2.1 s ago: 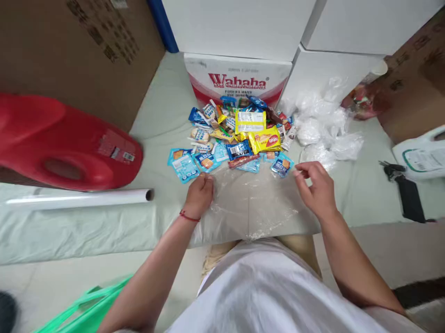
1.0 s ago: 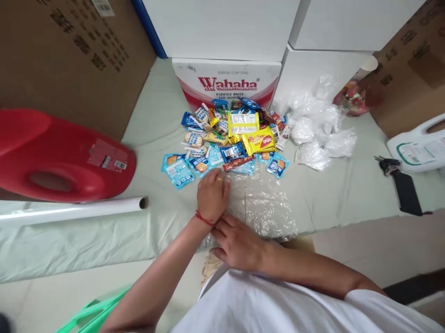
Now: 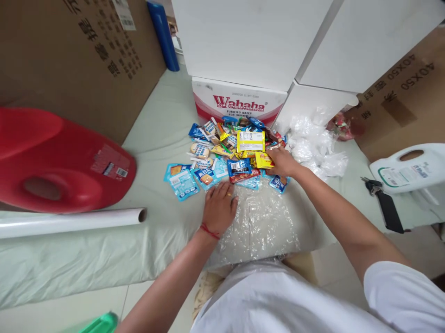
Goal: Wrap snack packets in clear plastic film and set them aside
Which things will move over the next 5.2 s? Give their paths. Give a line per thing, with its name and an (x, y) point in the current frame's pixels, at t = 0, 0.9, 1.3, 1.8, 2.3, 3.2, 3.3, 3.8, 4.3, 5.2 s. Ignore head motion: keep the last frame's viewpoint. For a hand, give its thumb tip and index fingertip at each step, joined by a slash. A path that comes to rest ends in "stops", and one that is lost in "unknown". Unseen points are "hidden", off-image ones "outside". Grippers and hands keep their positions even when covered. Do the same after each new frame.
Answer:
clear plastic film sheet: (259, 222) (259, 222) (259, 222) (259, 222) (259, 222) (259, 222) (259, 222) (259, 222) (253, 223) (252, 234)
yellow snack packet with red logo: (265, 160) (253, 203) (244, 219) (248, 217) (248, 217) hidden hidden hidden hidden hidden
yellow snack packet with white label: (251, 141) (251, 141) (251, 141) (250, 143) (255, 138) (242, 215) (244, 216) (250, 217) stops
left hand: (236, 197)/(235, 185) (232, 195)/(235, 185) (227, 196)/(235, 185) (225, 197)/(234, 185) (225, 197)/(234, 185) (215, 190)/(223, 185) (212, 189)/(219, 184) (218, 190)/(207, 172) (220, 189)/(214, 192) (209, 245)/(224, 242)
right hand: (267, 172)/(265, 154) (258, 215)/(247, 187) (244, 234)/(240, 205) (262, 145)/(257, 140) (258, 137)/(258, 131) (246, 228)/(239, 205) (247, 230)/(239, 206) (260, 184)/(254, 171) (261, 187)/(259, 177) (286, 244)/(278, 241)

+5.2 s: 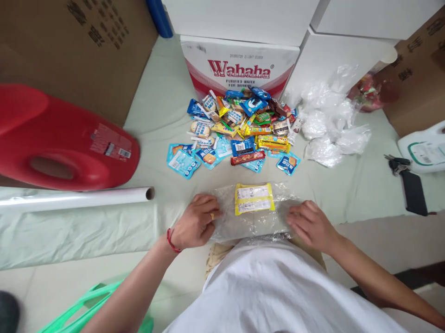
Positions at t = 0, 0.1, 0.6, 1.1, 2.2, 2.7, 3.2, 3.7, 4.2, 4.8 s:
clear plastic film sheet: (253, 213) (253, 214) (257, 214) (253, 202) (251, 194) (251, 192) (263, 190) (264, 192) (245, 189) (252, 185)
yellow snack packet with white label: (254, 198) (254, 198) (255, 198) (252, 199) (253, 194) (251, 193) (253, 191) (253, 192) (244, 189) (251, 186)
left hand: (213, 222)/(226, 219) (214, 221)/(227, 212) (234, 210)/(245, 204) (231, 207)/(242, 203) (217, 196)/(216, 197) (211, 194)/(211, 197) (258, 202)/(259, 189) (260, 205)/(261, 188) (258, 207)/(260, 206) (254, 218)/(260, 195)
right hand: (289, 223)/(282, 220) (283, 239)/(276, 230) (282, 227)/(274, 228) (267, 185)/(265, 186) (280, 183)/(278, 182) (253, 210)/(238, 203) (288, 183)/(277, 181) (282, 191)/(284, 189) (250, 182)/(249, 188) (245, 223)/(239, 202)

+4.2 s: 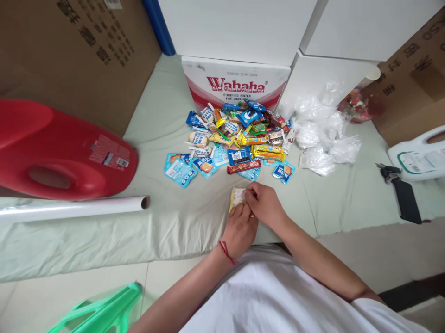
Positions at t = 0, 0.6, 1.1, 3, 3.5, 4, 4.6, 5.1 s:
clear plastic film sheet: (241, 198) (249, 195) (251, 193) (353, 98) (357, 99) (357, 99) (357, 99) hidden
yellow snack packet with white label: (241, 198) (247, 195) (250, 193) (353, 98) (357, 99) (357, 99) (357, 99) hidden
white paper bowl with teal print: hidden hidden hidden (161, 92) (161, 92) (159, 85) (327, 199) (347, 92)
left hand: (254, 217)/(256, 215) (249, 228)/(256, 204) (241, 206)/(251, 194) unknown
right hand: (246, 191)/(245, 197) (241, 233)/(235, 212) (287, 214)/(281, 218) (372, 86)/(376, 95) (377, 188)/(372, 186) (380, 209)/(378, 209) (371, 199)/(332, 188) (331, 96)/(364, 70)

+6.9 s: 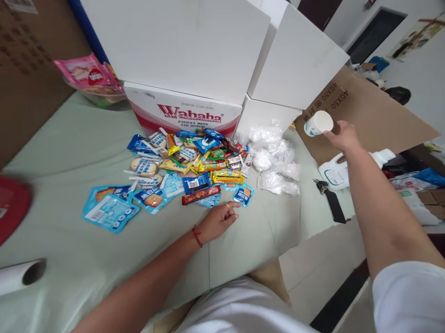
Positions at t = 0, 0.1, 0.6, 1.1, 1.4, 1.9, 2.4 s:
white paper bowl with teal print: (318, 124) (290, 127) stops
clear plastic bowl: (103, 95) (103, 95) (103, 95) (96, 88) (88, 84) (74, 80) (99, 93)
pink snack packet: (85, 72) (85, 72) (85, 72) (90, 76) (87, 97) (62, 88) (61, 82)
green-edged wafer packet: hidden hidden hidden hidden (97, 70) (57, 61) (101, 74)
left hand: (236, 215)/(240, 210) (235, 215)/(241, 211) (157, 163)/(167, 165) (125, 111)/(119, 96) (112, 115)/(108, 114) (98, 118)/(99, 109) (91, 101)/(87, 104)
right hand: (318, 129)/(325, 125) (313, 137)/(317, 135) (263, 241)/(259, 231) stops

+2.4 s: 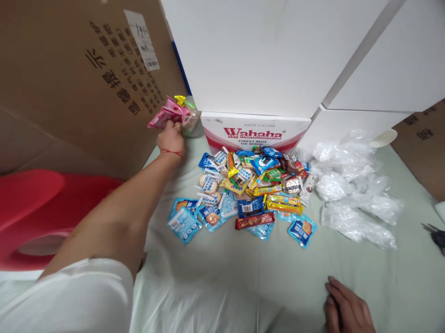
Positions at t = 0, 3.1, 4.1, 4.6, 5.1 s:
clear plastic bowl: (186, 120) hidden (423, 173) stops
pink snack packet: (168, 115) (243, 178) stops
green-edged wafer packet: (189, 104) (270, 174) stops
crumpled clear plastic film: hidden hidden (315, 255) (298, 264) (309, 259)
left hand: (181, 127)/(179, 129) (273, 231)/(277, 238) (303, 253)/(299, 252) (302, 264)/(293, 258) (295, 257)/(286, 252)

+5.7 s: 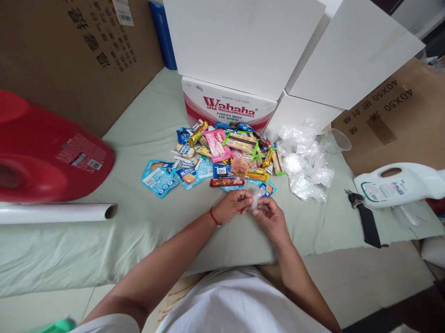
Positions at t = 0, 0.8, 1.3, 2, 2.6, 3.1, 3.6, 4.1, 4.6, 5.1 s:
crumpled clear plastic film: (256, 195) (255, 194) (253, 192) (257, 194) (261, 194) (254, 201) (256, 198) (252, 205) (266, 212) (263, 201)
left hand: (255, 200)/(250, 204) (244, 190)/(240, 192) (241, 189)/(236, 189) (240, 188)/(235, 189) (243, 188)/(236, 190) (248, 197)/(243, 188) (246, 191)/(238, 198) (231, 176)/(224, 185) (238, 198)/(233, 203) (237, 202)/(240, 208)
right hand: (256, 208)/(259, 207) (279, 201)/(279, 205) (267, 202)/(269, 199) (283, 205)/(277, 200) (294, 207)/(290, 201) (266, 213)/(255, 210) (267, 223)/(259, 219) (277, 239)/(269, 236) (294, 262)/(286, 255) (254, 213)/(248, 211)

